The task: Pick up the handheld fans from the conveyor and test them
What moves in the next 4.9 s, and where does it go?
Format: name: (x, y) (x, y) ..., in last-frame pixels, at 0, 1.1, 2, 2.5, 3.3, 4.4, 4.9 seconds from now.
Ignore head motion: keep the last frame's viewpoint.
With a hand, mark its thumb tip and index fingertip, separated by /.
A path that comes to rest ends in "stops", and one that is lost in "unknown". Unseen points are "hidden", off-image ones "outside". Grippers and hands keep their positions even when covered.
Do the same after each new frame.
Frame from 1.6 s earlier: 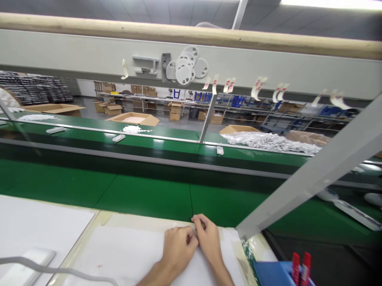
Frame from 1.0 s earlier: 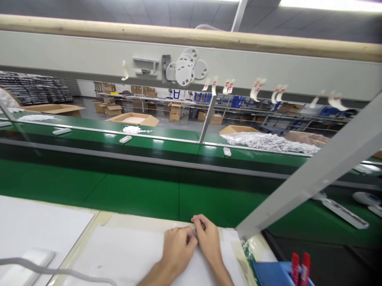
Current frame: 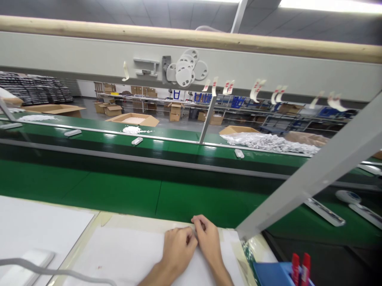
white handheld fan with blue hub: (321, 209) (321, 209) (321, 209) (321, 209) (321, 209) (188, 185) (172, 170)
left hand: (191, 235)/(191, 246) (191, 237)/(190, 247) (190, 237)/(191, 246) (190, 234)/(189, 245) (190, 231)/(188, 244) (186, 222)/(181, 233) (186, 221)/(179, 230)
right hand: (195, 216)/(191, 224) (194, 216)/(191, 224) (194, 216)/(191, 223) (196, 218)/(190, 224) (199, 212)/(195, 213) (192, 183)/(197, 184) (184, 179)/(182, 169)

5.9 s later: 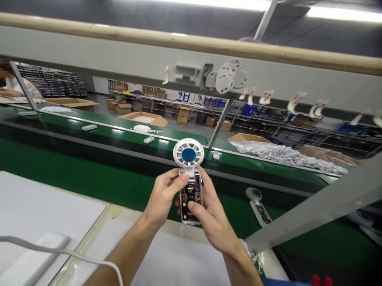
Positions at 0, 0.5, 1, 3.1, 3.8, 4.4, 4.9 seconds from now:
white handheld fan with blue hub: hidden (168, 182) (177, 180) hidden (165, 179) (110, 167) (110, 167)
white handheld fan with blue hub: (258, 207) (258, 207) (258, 207) (198, 193) (230, 174) (223, 175) (211, 179)
left hand: (189, 172)/(194, 175) (186, 170)/(188, 179) (187, 169)/(188, 179) unknown
right hand: (189, 197)/(193, 164) (182, 201)/(185, 167) (184, 196)/(187, 167) (192, 196)/(195, 194) (215, 188)/(219, 162) (211, 192)/(213, 164) (201, 200)/(203, 162)

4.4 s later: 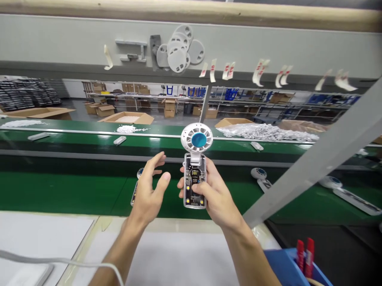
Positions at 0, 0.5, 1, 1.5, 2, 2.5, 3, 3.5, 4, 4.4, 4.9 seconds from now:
white handheld fan with blue hub: (196, 168) (181, 175) (178, 176) (177, 175) (232, 195) (241, 190) (182, 179) (161, 189) (154, 189) (135, 188) (119, 192)
white handheld fan with blue hub: (263, 182) (263, 182) (263, 182) (263, 182) (263, 182) (263, 182) (263, 182) (199, 180) (191, 184) (189, 173) (192, 167)
left hand: (166, 172)/(163, 153) (168, 176)/(176, 160) (161, 169)/(173, 161) (161, 169)/(172, 161) (139, 166)/(151, 175) (148, 167)/(159, 178) (186, 191)/(179, 166) (163, 182)/(158, 175) (151, 189)/(150, 184) (142, 186)/(138, 185) (187, 197)/(182, 163)
right hand: (192, 186)/(192, 156) (182, 197)/(183, 155) (180, 192)/(181, 157) (177, 191)/(181, 156) (227, 181)/(221, 180) (222, 180)/(221, 176) (178, 182)/(174, 175) (194, 185)/(198, 179) (188, 189)/(192, 187) (190, 175)/(188, 172) (189, 177)/(193, 152)

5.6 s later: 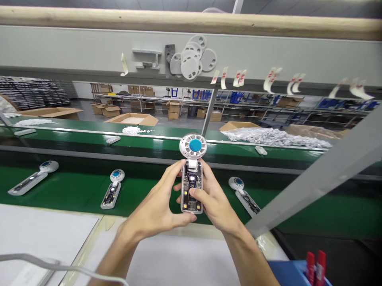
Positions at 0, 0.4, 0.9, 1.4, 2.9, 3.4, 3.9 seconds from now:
white handheld fan with blue hub: (193, 176) (193, 176) (193, 172) (191, 173) hidden (231, 180) (216, 178)
white handheld fan with blue hub: (245, 196) (245, 196) (245, 196) (245, 196) (245, 196) (180, 187) hidden
left hand: (193, 214)/(186, 161) (196, 214)/(190, 165) (190, 206)/(194, 174) (192, 205)/(195, 174) (181, 193)/(182, 189) (186, 206)/(180, 192) unknown

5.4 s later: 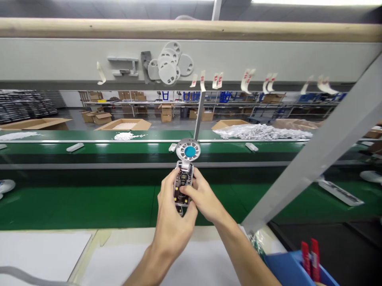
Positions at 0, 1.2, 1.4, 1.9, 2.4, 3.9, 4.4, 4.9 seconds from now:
white handheld fan with blue hub: (186, 175) (189, 178) (188, 179) (188, 179) (188, 179) (212, 190) (195, 177) (187, 190)
left hand: (191, 200)/(180, 169) (200, 220)/(180, 165) (197, 217)/(180, 164) (195, 216)/(181, 164) (196, 217)/(181, 165) (173, 189)/(177, 181) (175, 187)/(178, 182) (179, 190)/(181, 187)
right hand: (181, 188)/(179, 169) (185, 199)/(181, 170) (185, 202)/(180, 170) (185, 198)/(180, 170) (184, 197)/(180, 169) (206, 187)/(206, 175) (189, 181)/(187, 172) (185, 193)/(184, 188)

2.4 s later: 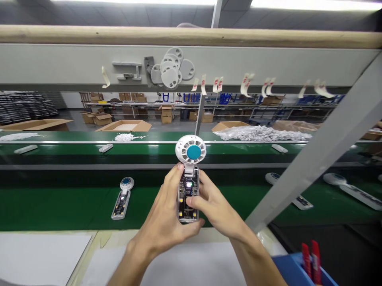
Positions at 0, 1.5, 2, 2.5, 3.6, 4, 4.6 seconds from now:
white handheld fan with blue hub: (189, 180) (196, 188) (196, 178) (188, 191) (160, 186) stops
white handheld fan with blue hub: (293, 195) (293, 195) (293, 195) (293, 195) (209, 181) (203, 169) (179, 177)
left hand: (197, 219)/(182, 166) (174, 190)/(178, 182) (175, 189)/(179, 183) (180, 192)/(182, 188) (179, 193)/(182, 192) (183, 198)/(183, 182) (198, 212)/(177, 164)
right hand: (185, 198)/(181, 170) (207, 189)/(206, 176) (190, 182)/(187, 173) (185, 194)/(185, 189) (209, 190)/(211, 186) (202, 175)/(199, 168) (182, 189)/(183, 164)

